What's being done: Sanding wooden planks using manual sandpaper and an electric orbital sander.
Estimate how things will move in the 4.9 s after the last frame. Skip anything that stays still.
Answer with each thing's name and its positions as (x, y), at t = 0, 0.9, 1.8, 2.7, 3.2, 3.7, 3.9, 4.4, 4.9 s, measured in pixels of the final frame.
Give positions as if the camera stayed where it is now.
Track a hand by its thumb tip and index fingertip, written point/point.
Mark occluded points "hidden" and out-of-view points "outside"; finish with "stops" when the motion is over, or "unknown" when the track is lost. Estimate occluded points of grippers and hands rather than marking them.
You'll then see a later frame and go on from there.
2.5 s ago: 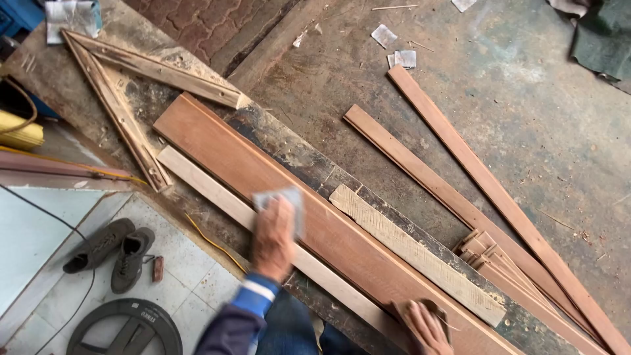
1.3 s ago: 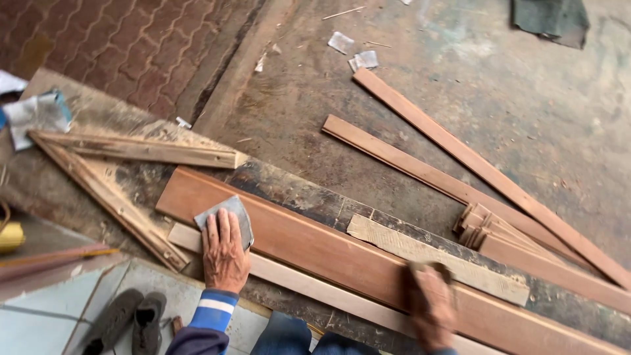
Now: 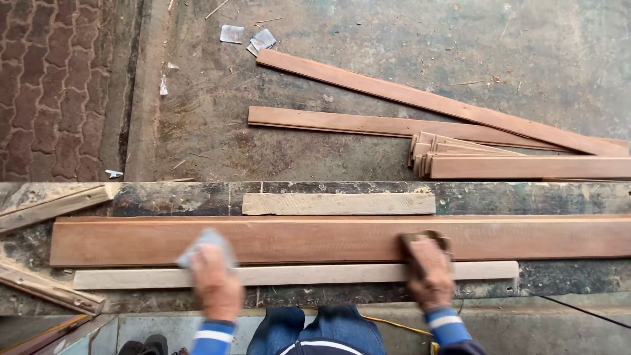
grey sandpaper sheet: (208, 250) (201, 237) outside outside (5, 314) outside outside outside outside
curled brown sandpaper: (424, 249) (385, 237) (125, 245) (102, 289) (9, 288) outside outside outside outside
left hand: (229, 266)/(207, 244) (226, 253)/(209, 229) outside outside/(3, 314) (6, 342)/outside outside outside outside outside
right hand: (414, 260)/(413, 241) (385, 261)/(369, 241) (131, 276)/(110, 264) (103, 332)/(94, 328) outside (194, 288)/(185, 274) (206, 285)/(202, 276) (8, 301)/outside outside

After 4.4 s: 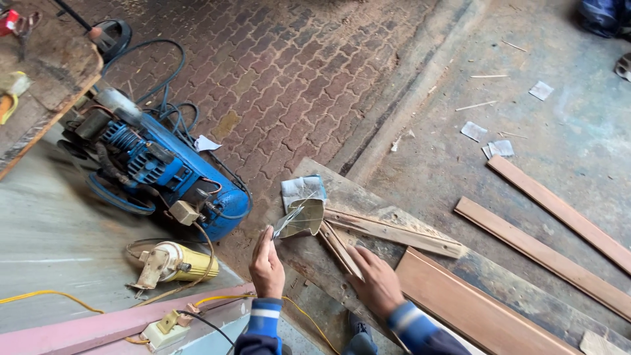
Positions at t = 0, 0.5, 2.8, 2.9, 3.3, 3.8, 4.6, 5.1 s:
grey sandpaper sheet: (286, 222) (265, 241) hidden hidden hidden hidden (192, 185) (192, 185)
curled brown sandpaper: (305, 217) (292, 192) hidden hidden hidden hidden hidden (214, 174)
left hand: (271, 242)/(271, 228) (265, 266)/(261, 252) unknown
right hand: (349, 277)/(351, 248) (309, 219)/(309, 211) outside outside outside outside outside outside

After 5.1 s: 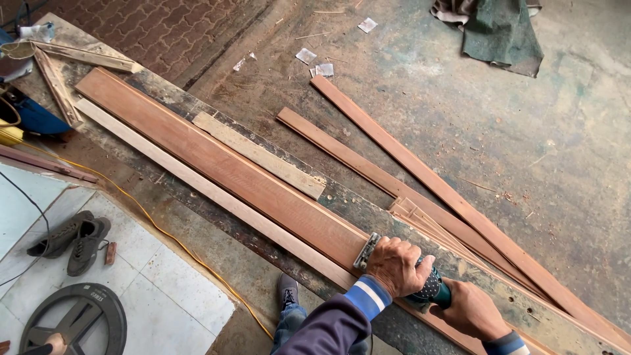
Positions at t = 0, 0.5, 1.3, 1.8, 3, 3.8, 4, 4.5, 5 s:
teal electric orbital sander: (414, 278) (378, 259) (333, 227) (305, 209) (251, 166) (423, 285) (486, 329) (486, 329) (444, 302)
left hand: (432, 258)/(412, 261) (389, 236)/(374, 241) (338, 199)/(327, 206) (306, 180)/(299, 186) (244, 133)/(245, 140) (425, 253)/(414, 261) (492, 301)/(481, 302) (486, 290)/(472, 302) (440, 266)/(431, 275)
right hand: (433, 310)/(438, 294) (395, 288)/(401, 273) (351, 253)/(357, 241) (322, 235)/(328, 224) (266, 189)/(275, 182) (441, 320)/(444, 297) (488, 354)/(489, 329) outside/(503, 338) (464, 340)/(467, 315)

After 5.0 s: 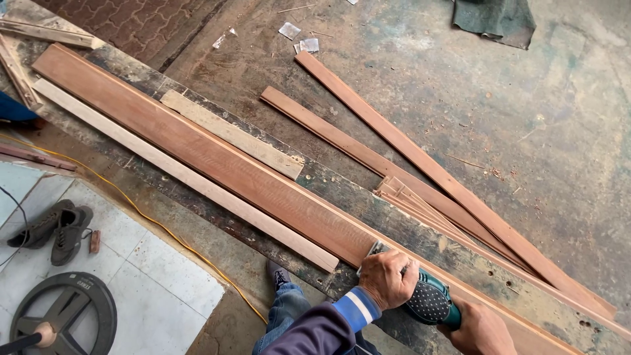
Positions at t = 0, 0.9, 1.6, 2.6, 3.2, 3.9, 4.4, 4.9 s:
teal electric orbital sander: (420, 295) (336, 240) (275, 217) (214, 160) (158, 134) (200, 155) (292, 204) (345, 233)
left hand: (414, 260)/(406, 269) (323, 207)/(319, 215) (258, 177)/(257, 190) (210, 124)/(203, 138) (158, 101)/(159, 112) (200, 122)/(195, 138) (291, 168)/(281, 183) (341, 194)/(330, 210)
right hand: (440, 330)/(443, 305) (357, 272)/(368, 255) (299, 243)/(307, 227) (230, 183)/(239, 169) (180, 156)/(185, 152) (224, 180)/(226, 174) (313, 230)/(314, 219) (361, 263)/(369, 250)

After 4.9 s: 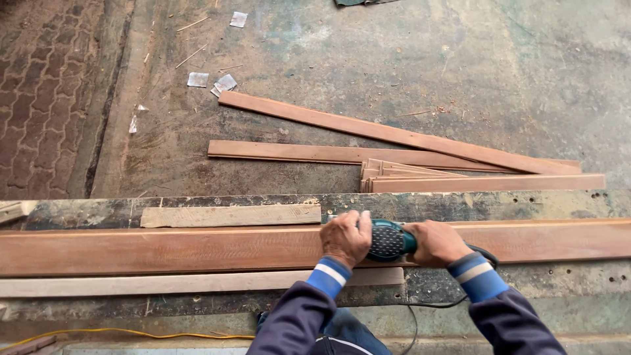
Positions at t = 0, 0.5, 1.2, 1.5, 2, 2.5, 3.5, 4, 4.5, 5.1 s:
teal electric orbital sander: (383, 241) (404, 240) (367, 234) (350, 235) (292, 238) (238, 247) (109, 240) (80, 228) (128, 225) (88, 249)
left hand: (363, 211)/(359, 228) (389, 214)/(384, 228) (345, 209)/(344, 223) (327, 210)/(325, 223) (262, 214)/(266, 226) (202, 223)/(210, 234) (82, 208)/(91, 227) (44, 191)/(63, 208) (93, 188)/(109, 206) (54, 214)/(67, 231)
right hand: (410, 256)/(407, 241) (433, 257)/(415, 224) (398, 249)/(389, 230) (382, 250)/(372, 230) (327, 250)/(321, 233) (271, 257)/(267, 240) (141, 249)/(147, 236) (106, 241)/(116, 228) (149, 245)/(159, 229) (119, 262)/(129, 246)

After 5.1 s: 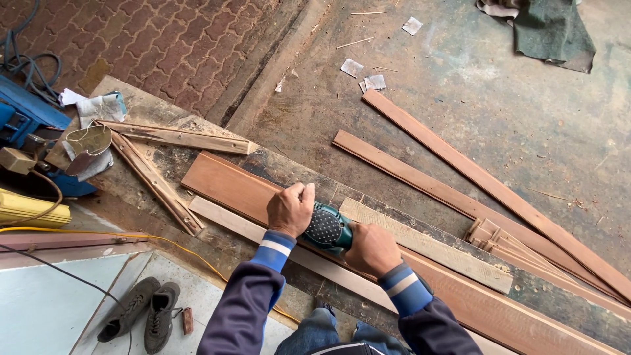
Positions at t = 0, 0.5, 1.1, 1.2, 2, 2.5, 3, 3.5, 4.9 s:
teal electric orbital sander: (322, 226) (366, 252) (488, 313) (504, 322) outside (474, 323) (466, 316) outside (483, 320)
left hand: (311, 184)/(308, 201) (355, 209)/(348, 224) (476, 269)/(467, 280) (492, 279)/(485, 290) (548, 315)/(535, 328) (461, 281)/(456, 299) (447, 274)/(444, 292) (558, 319)/(548, 338) (471, 283)/(464, 295)
right hand: (345, 251)/(352, 238) (390, 277)/(395, 264) (510, 342)/(511, 325) (527, 352)/(524, 332) outside (501, 345)/(498, 327) (490, 340)/(485, 316) outside (499, 347)/(499, 319)

